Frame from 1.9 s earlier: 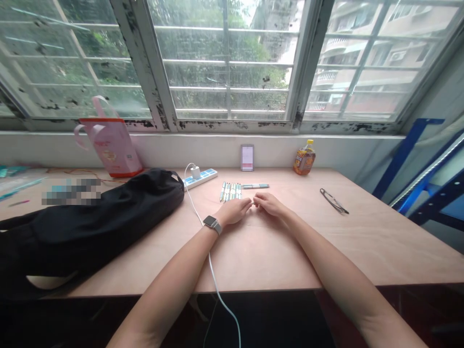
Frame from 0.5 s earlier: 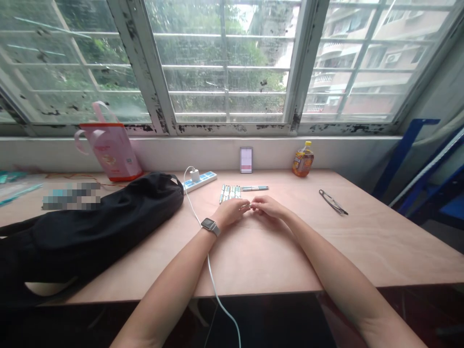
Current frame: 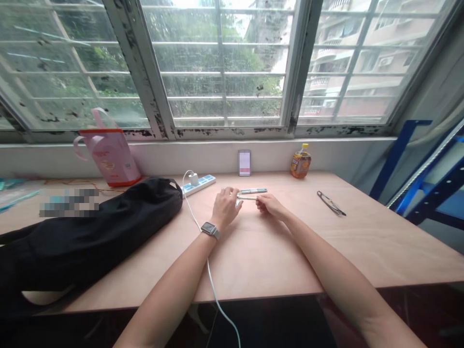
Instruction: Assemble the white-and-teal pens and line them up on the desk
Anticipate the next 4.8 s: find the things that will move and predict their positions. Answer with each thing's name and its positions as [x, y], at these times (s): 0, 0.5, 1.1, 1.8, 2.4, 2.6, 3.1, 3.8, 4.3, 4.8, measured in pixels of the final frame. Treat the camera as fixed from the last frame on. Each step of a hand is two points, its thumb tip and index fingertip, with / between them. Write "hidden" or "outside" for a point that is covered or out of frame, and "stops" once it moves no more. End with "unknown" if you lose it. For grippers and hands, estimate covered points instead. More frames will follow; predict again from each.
white pen: [247, 198] [240, 189] [218, 186] [217, 194] [218, 197] stops
white-and-teal pen: [254, 192] [254, 192] [254, 192] [252, 194] [254, 198] [253, 198] [248, 197] [245, 202] stops
left hand: [242, 201]/[241, 195] [242, 192]/[242, 198] [215, 191]/[216, 192] [218, 198]/[219, 196] [239, 201]/[241, 198] [246, 204]/[246, 198] [240, 201]/[243, 200] [242, 202]/[239, 207] [241, 202]/[238, 208] [242, 205]/[243, 204]
right hand: [254, 195]/[258, 204] [242, 203]/[243, 209] [258, 200]/[256, 201] [264, 195]/[261, 192] [264, 192]/[263, 194] [264, 185]/[262, 192] [249, 191]/[252, 205] [249, 196]/[250, 205] [249, 201]/[249, 204] [248, 201]/[249, 201]

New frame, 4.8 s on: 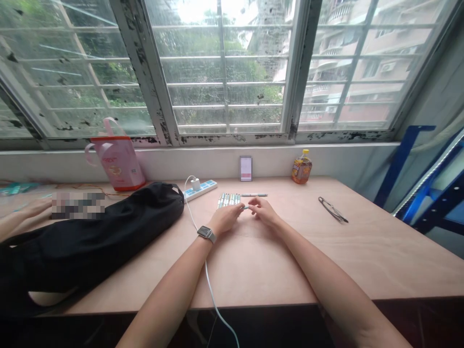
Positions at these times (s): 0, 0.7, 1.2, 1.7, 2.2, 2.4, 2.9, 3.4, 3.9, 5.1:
white-and-teal pen: [245, 208] [243, 209] [243, 208] [233, 205] [237, 206] [240, 207] [244, 208] [241, 209] [241, 209] [245, 211]
right hand: [248, 207]/[249, 206] [249, 209]/[248, 208] [245, 206]/[246, 208] [257, 202]/[258, 201] [246, 207]/[247, 206] [243, 208]/[243, 207] [246, 204]/[248, 210] [250, 202]/[251, 202] [249, 204]/[250, 204] [245, 208]/[249, 216]

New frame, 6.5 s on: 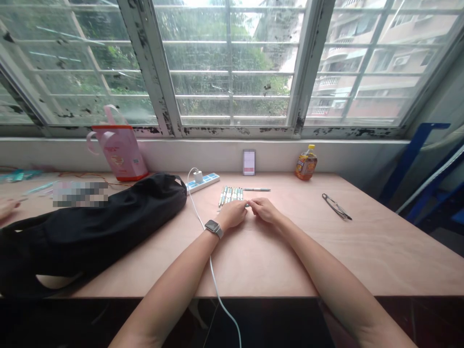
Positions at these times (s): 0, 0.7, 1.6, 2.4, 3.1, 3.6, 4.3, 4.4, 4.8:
white-and-teal pen: [247, 204] [253, 196] [246, 198] [245, 192] stops
white-and-teal pen: [257, 189] [257, 189] [257, 189] [255, 189] [265, 189] [273, 195] [257, 198] stops
left hand: [242, 208]/[246, 208] [240, 199]/[240, 199] [234, 201]/[234, 198] [247, 208]/[248, 207] [246, 206]/[248, 206] [249, 206]/[250, 205] stops
right hand: [247, 200]/[254, 212] [267, 191]/[265, 196] [250, 207]/[252, 209] [259, 197]/[257, 193] [272, 190]/[272, 190] [282, 184]/[282, 188] [263, 191]/[263, 195] [258, 193]/[259, 198] [256, 191]/[263, 203]

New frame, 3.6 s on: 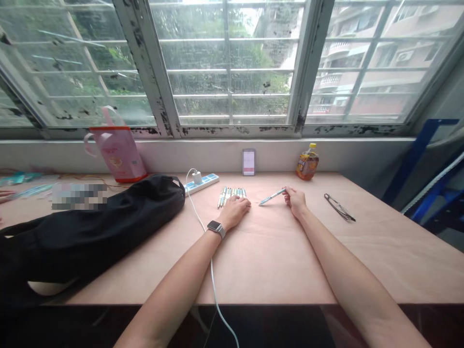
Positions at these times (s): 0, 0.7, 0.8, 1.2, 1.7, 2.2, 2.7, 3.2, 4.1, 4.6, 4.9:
white-and-teal pen: [273, 196] [256, 199] [255, 200] [254, 202] [253, 201] [252, 201] [251, 203] [249, 204] [251, 203] [244, 200] [247, 202]
left hand: [248, 207]/[250, 207] [254, 206]/[249, 203] [251, 205]/[247, 205] [250, 206]/[248, 204] [248, 204]/[248, 207] [249, 204]/[248, 204] [247, 206]/[247, 207] [245, 206]/[244, 208] stops
right hand: [282, 184]/[282, 189] [263, 192]/[262, 196] [258, 194]/[258, 199] [256, 192]/[262, 204] [255, 192]/[262, 205] [253, 199]/[254, 205] [253, 201]/[253, 206] [252, 203]/[252, 207] [250, 205]/[249, 206] [257, 200]/[255, 198] [250, 204]/[250, 202]

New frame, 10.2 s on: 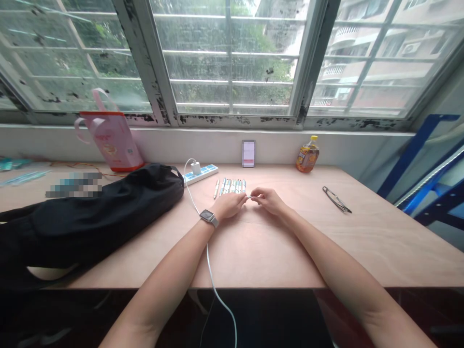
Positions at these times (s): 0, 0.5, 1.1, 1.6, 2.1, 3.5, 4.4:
left hand: [246, 198]/[243, 202] [248, 199]/[246, 201] [247, 198]/[245, 206] [250, 199]/[247, 204] [248, 198]/[244, 204] [248, 198]/[247, 202] [219, 189]/[220, 189]

